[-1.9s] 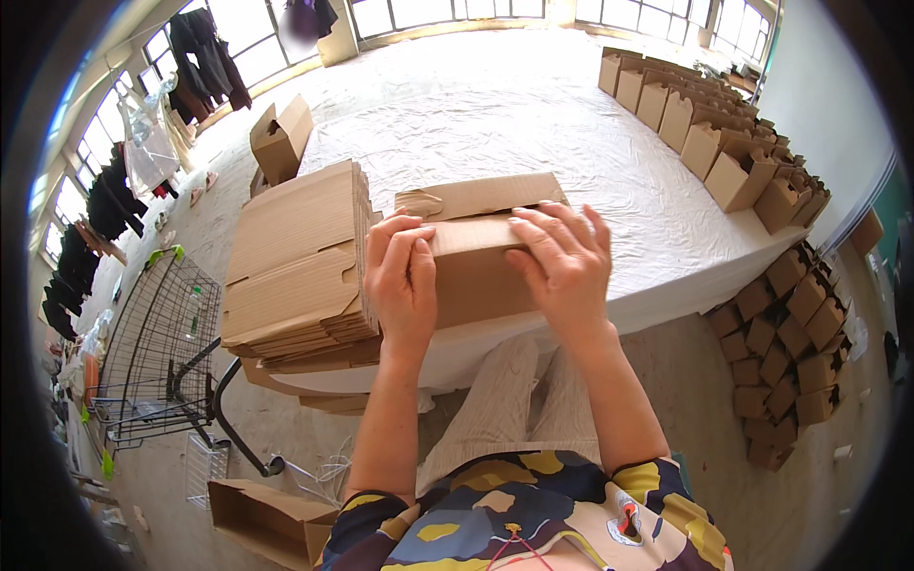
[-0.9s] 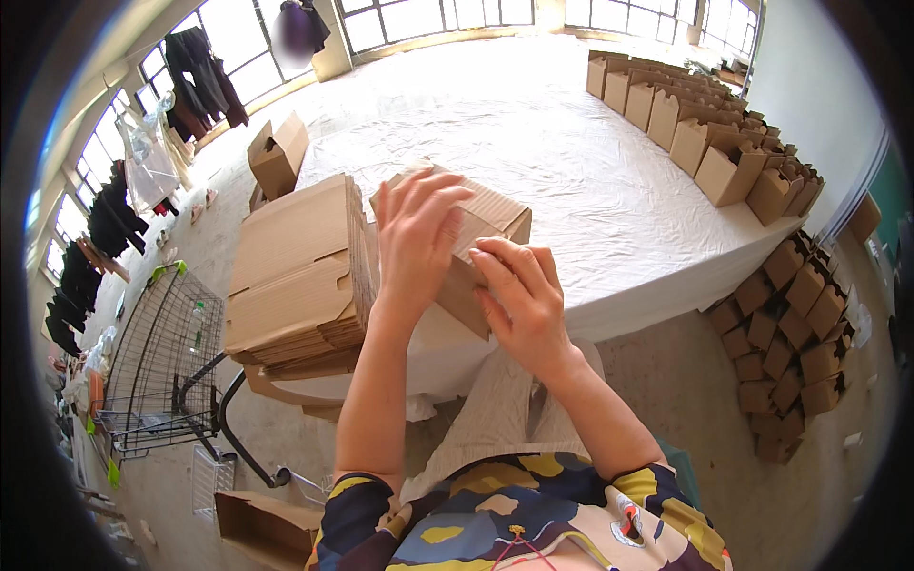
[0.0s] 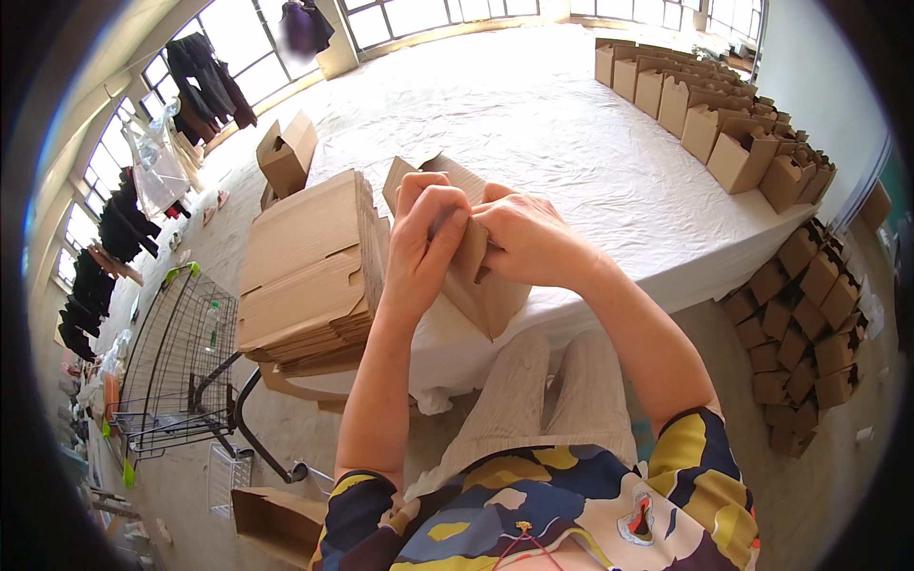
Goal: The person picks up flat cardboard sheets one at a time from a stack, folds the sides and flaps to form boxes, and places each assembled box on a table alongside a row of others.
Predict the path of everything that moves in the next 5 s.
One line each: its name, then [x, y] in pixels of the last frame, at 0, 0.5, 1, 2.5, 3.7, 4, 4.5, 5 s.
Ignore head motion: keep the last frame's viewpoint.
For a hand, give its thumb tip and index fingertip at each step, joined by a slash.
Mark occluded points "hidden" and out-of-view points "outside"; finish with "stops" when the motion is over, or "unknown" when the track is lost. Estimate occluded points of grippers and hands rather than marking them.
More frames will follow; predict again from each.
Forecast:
brown cardboard box: [468, 254] [468, 258] [466, 255] [461, 257] [467, 247] [448, 174] [497, 238] [483, 243]
left hand: [460, 212]/[466, 207] [468, 214]/[460, 203] [462, 212]/[448, 215] [445, 219]/[453, 209] [418, 175]/[401, 149] [394, 209]/[384, 161] [407, 271]/[398, 229] [367, 258]/[400, 228]
right hand: [481, 253]/[476, 246] [475, 230]/[466, 223] [483, 213]/[483, 213] [475, 238]/[472, 229] [547, 273]/[525, 264] [553, 244]/[543, 216] [544, 262]/[565, 220] [593, 206]/[576, 181]

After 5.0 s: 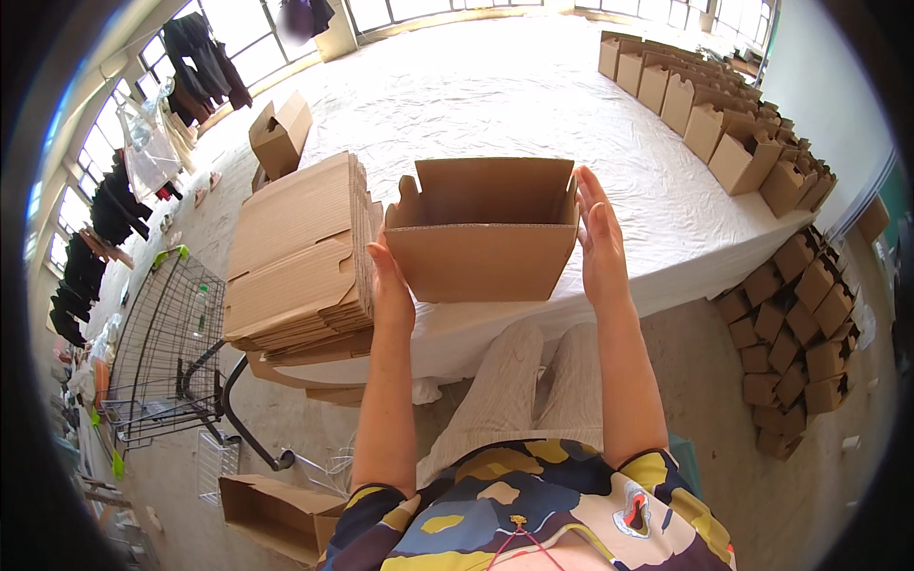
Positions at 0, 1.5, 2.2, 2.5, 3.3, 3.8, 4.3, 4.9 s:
left hand: [359, 244]/[395, 213] [397, 231]/[393, 185] [413, 216]/[427, 214] [405, 216]/[420, 199] [426, 206]/[429, 196] [437, 221]/[441, 225] [445, 210]/[438, 152] [460, 212]/[452, 200]
right hand: [599, 200]/[581, 173] [545, 221]/[530, 213] [541, 223]/[526, 215] [538, 222]/[530, 219] [541, 206]/[542, 203] [548, 222]/[547, 188] [515, 206]/[531, 153] [511, 211]/[523, 208]

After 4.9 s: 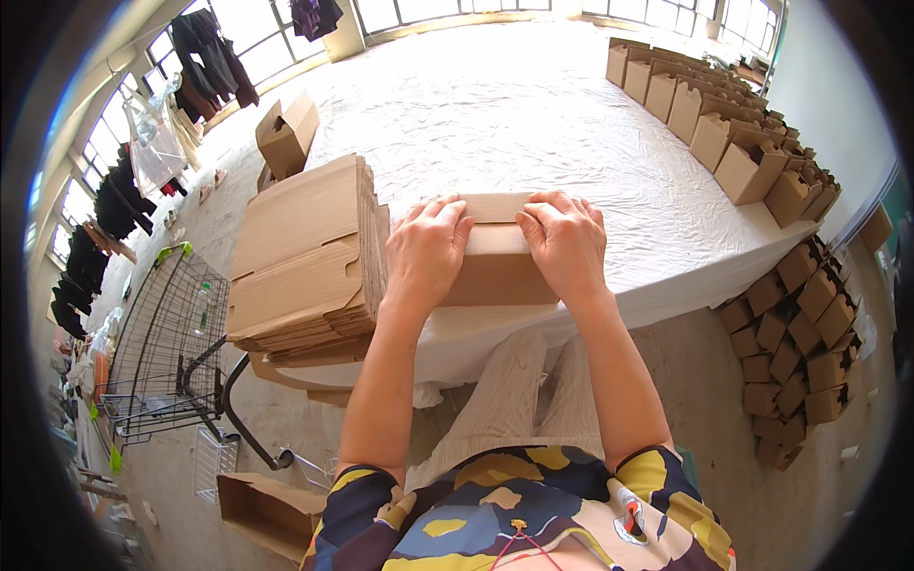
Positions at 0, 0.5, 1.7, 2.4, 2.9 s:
brown cardboard box: [494, 248] [489, 248] [496, 248] [724, 182] [785, 230]
left hand: [467, 217]/[459, 206] [467, 223]/[459, 204] [474, 256]/[440, 206] [512, 253]/[488, 213] [544, 269]/[545, 240]
right hand: [518, 217]/[529, 215] [475, 265]/[491, 203] [530, 275]/[526, 202] [727, 245]/[769, 222] [776, 242]/[810, 257]

